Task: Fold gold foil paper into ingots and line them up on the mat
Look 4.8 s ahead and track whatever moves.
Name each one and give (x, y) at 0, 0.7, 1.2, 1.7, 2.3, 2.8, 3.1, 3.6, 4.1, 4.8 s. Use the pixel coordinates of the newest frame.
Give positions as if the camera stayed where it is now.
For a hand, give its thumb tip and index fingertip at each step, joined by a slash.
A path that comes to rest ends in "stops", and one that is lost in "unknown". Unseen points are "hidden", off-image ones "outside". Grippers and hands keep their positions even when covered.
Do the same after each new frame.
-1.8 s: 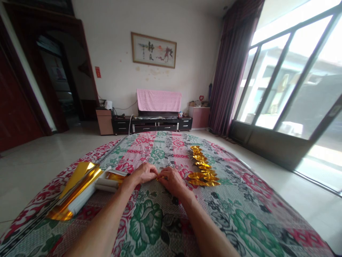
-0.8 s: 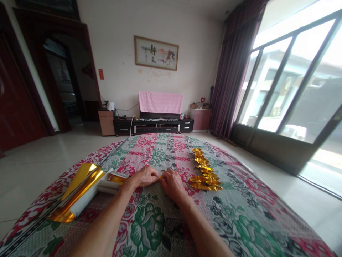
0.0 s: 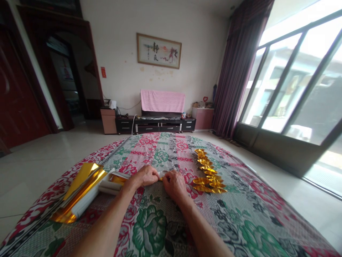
left hand: (157, 178)/(159, 181) (158, 177)/(156, 181) (158, 177)/(156, 181) (159, 177)/(159, 178) (156, 178)/(158, 175) (159, 174)/(158, 176) (160, 175)/(157, 174) (159, 174)/(159, 174) (160, 174)/(159, 173) (160, 173)/(162, 173)

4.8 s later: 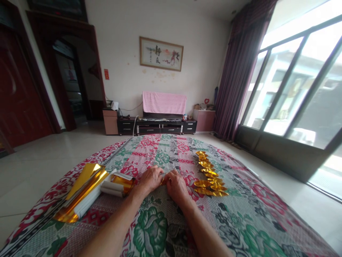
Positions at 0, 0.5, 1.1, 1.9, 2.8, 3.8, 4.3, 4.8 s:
small folded gold foil piece: (164, 180) (163, 178) (165, 177) (168, 177) stops
left hand: (161, 175)/(163, 175) (161, 174)/(162, 177) (161, 175)/(165, 179) (160, 178)/(165, 180) (162, 181)/(166, 183) (165, 178)/(167, 180) (165, 177)/(172, 175) (166, 174)/(171, 170)
right hand: (170, 181)/(165, 182) (163, 186)/(163, 185) (168, 185)/(166, 184) (178, 181)/(172, 178) (175, 183)/(172, 181) (174, 181)/(170, 182) (174, 179)/(170, 179) (176, 176)/(172, 175)

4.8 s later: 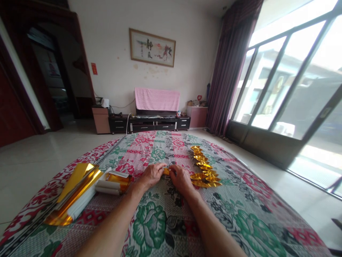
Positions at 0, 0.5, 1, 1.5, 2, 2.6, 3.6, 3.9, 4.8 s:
left hand: (162, 169)/(167, 165) (163, 169)/(166, 165) (162, 170)/(163, 168) (160, 171)/(161, 172) (161, 171)/(162, 172) (161, 170)/(158, 173) (160, 169)/(158, 172) (159, 169)/(159, 170) (163, 164)/(164, 158)
right hand: (172, 171)/(169, 170) (173, 171)/(171, 168) (172, 172)/(168, 169) (171, 173)/(167, 170) (170, 174)/(167, 171) (170, 173)/(167, 174) (169, 172)/(167, 173) (169, 174)/(167, 173) (172, 165)/(170, 159)

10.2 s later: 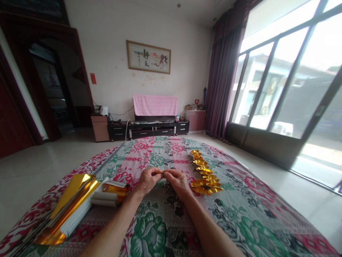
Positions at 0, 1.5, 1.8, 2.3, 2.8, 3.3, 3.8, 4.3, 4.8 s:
left hand: (164, 174)/(163, 174) (164, 172)/(166, 173) (162, 171)/(167, 172) (162, 170)/(165, 170) (162, 173)/(163, 171) (163, 172)/(162, 169) (164, 173)/(164, 169) stops

